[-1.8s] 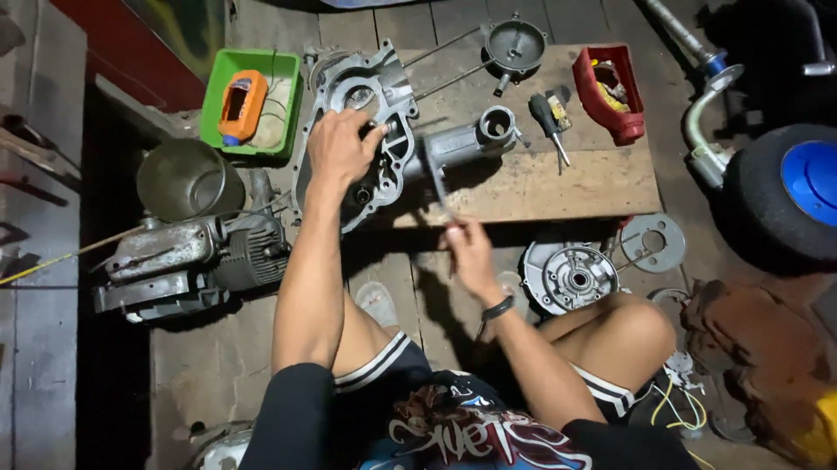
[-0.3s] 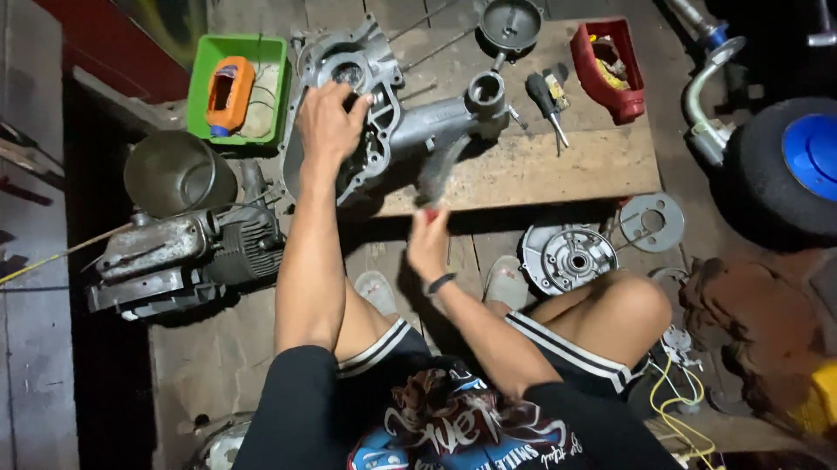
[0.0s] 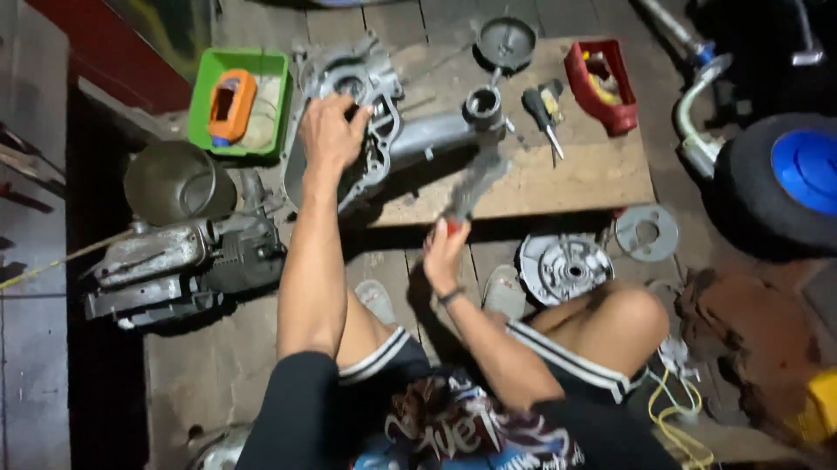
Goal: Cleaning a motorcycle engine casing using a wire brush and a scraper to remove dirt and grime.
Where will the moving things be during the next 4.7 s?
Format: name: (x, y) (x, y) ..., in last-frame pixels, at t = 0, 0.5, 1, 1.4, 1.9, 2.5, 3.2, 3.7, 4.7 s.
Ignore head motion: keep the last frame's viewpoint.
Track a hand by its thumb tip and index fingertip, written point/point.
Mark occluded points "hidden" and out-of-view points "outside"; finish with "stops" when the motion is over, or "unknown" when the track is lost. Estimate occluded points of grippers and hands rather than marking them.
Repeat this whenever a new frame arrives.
red-handled wire brush: (464, 205) (422, 209) (416, 221) (414, 219) (444, 200) (425, 191) (458, 184) (439, 184) (441, 195)
right hand: (444, 220)/(446, 218) (406, 234)/(409, 235) (407, 246)/(411, 248) (402, 247)/(411, 241) (425, 222)/(426, 225) (407, 211)/(411, 216) (434, 209)/(435, 209) (419, 207)/(425, 210) (428, 223)/(434, 225)

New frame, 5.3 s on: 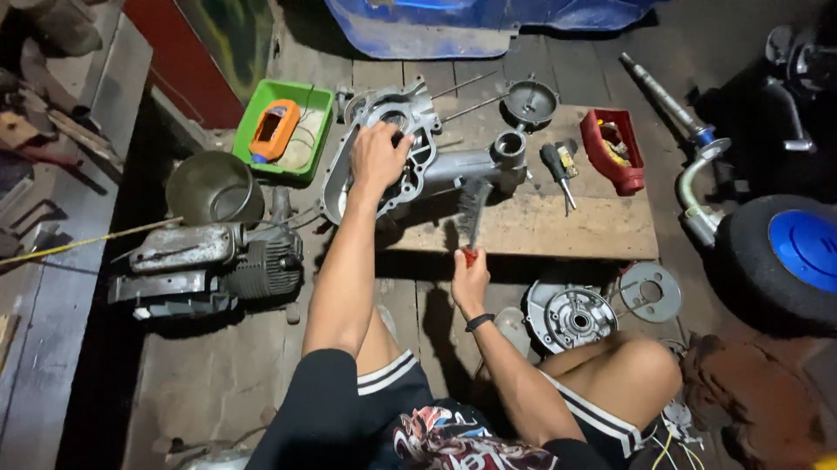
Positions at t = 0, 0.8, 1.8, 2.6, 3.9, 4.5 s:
red-handled wire brush: (472, 232) (447, 246) (446, 247) (469, 232) (446, 251) (461, 242)
right hand: (458, 248)/(463, 254) (435, 267)/(439, 270) (429, 268)/(433, 269) (448, 249)/(449, 250) (432, 273)/(436, 276) (445, 262)/(449, 263)

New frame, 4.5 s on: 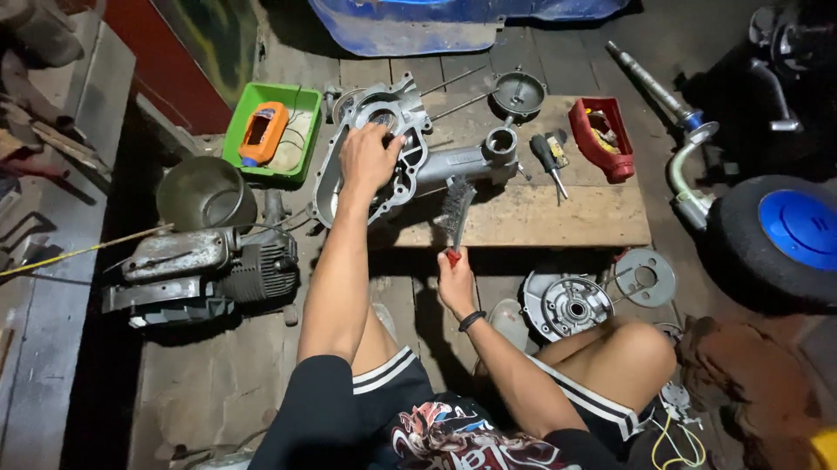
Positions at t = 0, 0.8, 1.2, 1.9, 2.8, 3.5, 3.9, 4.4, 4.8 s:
red-handled wire brush: (455, 232) (471, 232) (442, 241) (435, 246) (466, 220) (483, 206) (441, 241) (450, 231) (463, 210)
right hand: (439, 253)/(444, 254) (449, 253)/(452, 251) (430, 263)/(433, 263) (421, 267)/(423, 265) (445, 241)/(450, 238) (458, 221)/(460, 226) (429, 262)/(430, 263) (435, 251)/(437, 251) (444, 225)/(446, 227)

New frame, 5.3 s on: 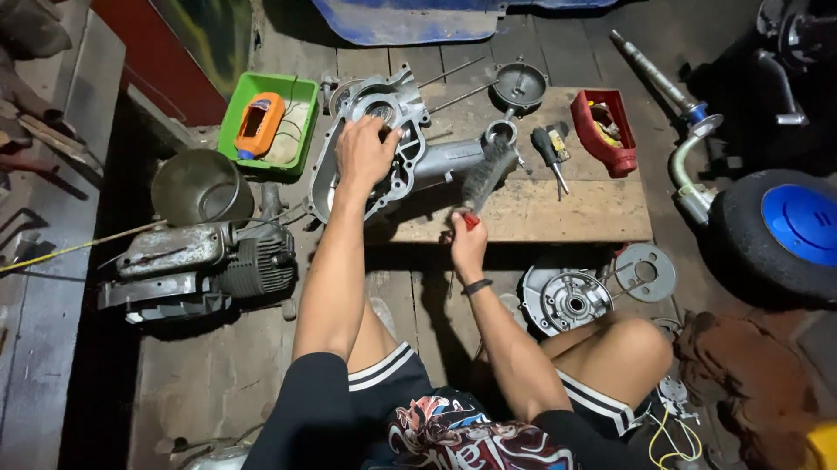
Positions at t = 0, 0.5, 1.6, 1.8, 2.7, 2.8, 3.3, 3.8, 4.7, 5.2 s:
red-handled wire brush: (480, 196) (471, 211) (465, 188) (469, 204) (464, 194) (470, 187) (458, 188) (451, 192) (456, 195) (444, 206)
right hand: (453, 213)/(454, 216) (453, 232)/(456, 233) (457, 208)/(462, 212) (466, 222)/(473, 226) (469, 219)/(480, 217) (472, 215)/(485, 213) (465, 214)/(475, 211) (455, 221)/(466, 224) (460, 224)/(470, 221) (446, 234)/(457, 230)

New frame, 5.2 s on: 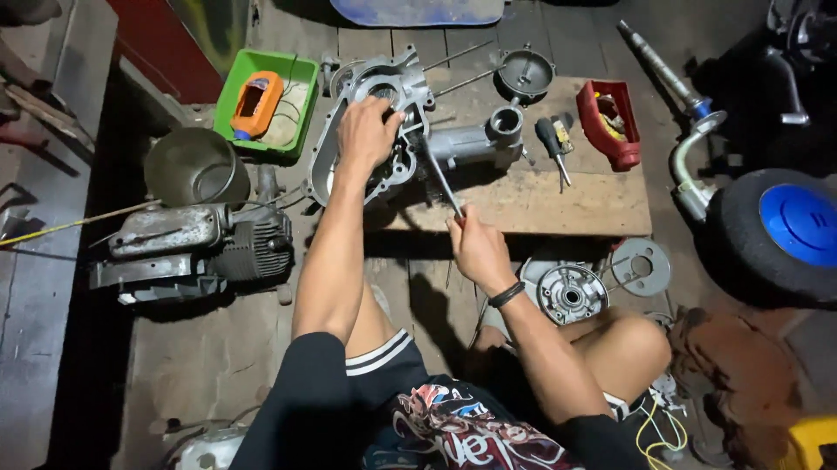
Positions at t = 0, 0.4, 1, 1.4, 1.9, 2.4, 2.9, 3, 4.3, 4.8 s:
red-handled wire brush: (449, 195) (470, 180) (461, 183) (444, 179) (444, 210) (445, 197) (444, 198) (446, 201) (444, 202) (640, 61)
right hand: (450, 223)/(461, 219) (466, 205)/(478, 204) (459, 213)/(468, 209) (438, 204)/(447, 202) (438, 232)/(447, 232) (440, 222)/(449, 218) (442, 218)/(452, 211) (443, 222)/(454, 218) (445, 226)/(455, 221) (615, 87)/(626, 71)

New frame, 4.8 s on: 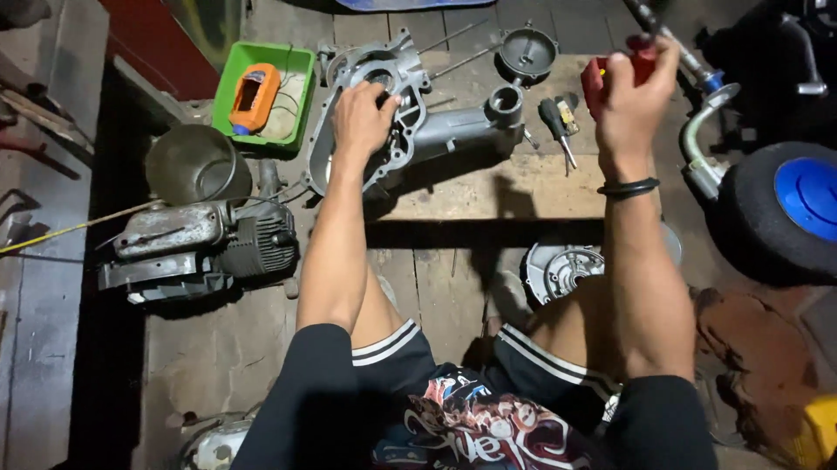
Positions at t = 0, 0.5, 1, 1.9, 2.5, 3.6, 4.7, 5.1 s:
red-handled wire brush: (646, 31) (642, 59) (652, 68) (651, 68) (640, 61) (595, 56) (600, 61) (593, 60)
grey metal engine casing: (403, 121) (393, 114) stops
left hand: (394, 99)/(384, 98) (395, 84)/(368, 87) (386, 80)/(363, 84) (390, 83)/(361, 82) (389, 83)/(360, 81) (392, 85)/(363, 82) (389, 82)/(355, 71) (388, 82)/(356, 75)
right hand: (619, 60)/(631, 43) (609, 93)/(609, 86) (621, 95)/(618, 93) (619, 98)/(618, 95) (608, 97)/(610, 97) (577, 95)/(581, 98) (579, 100)/(584, 103) (572, 100)/(579, 102)

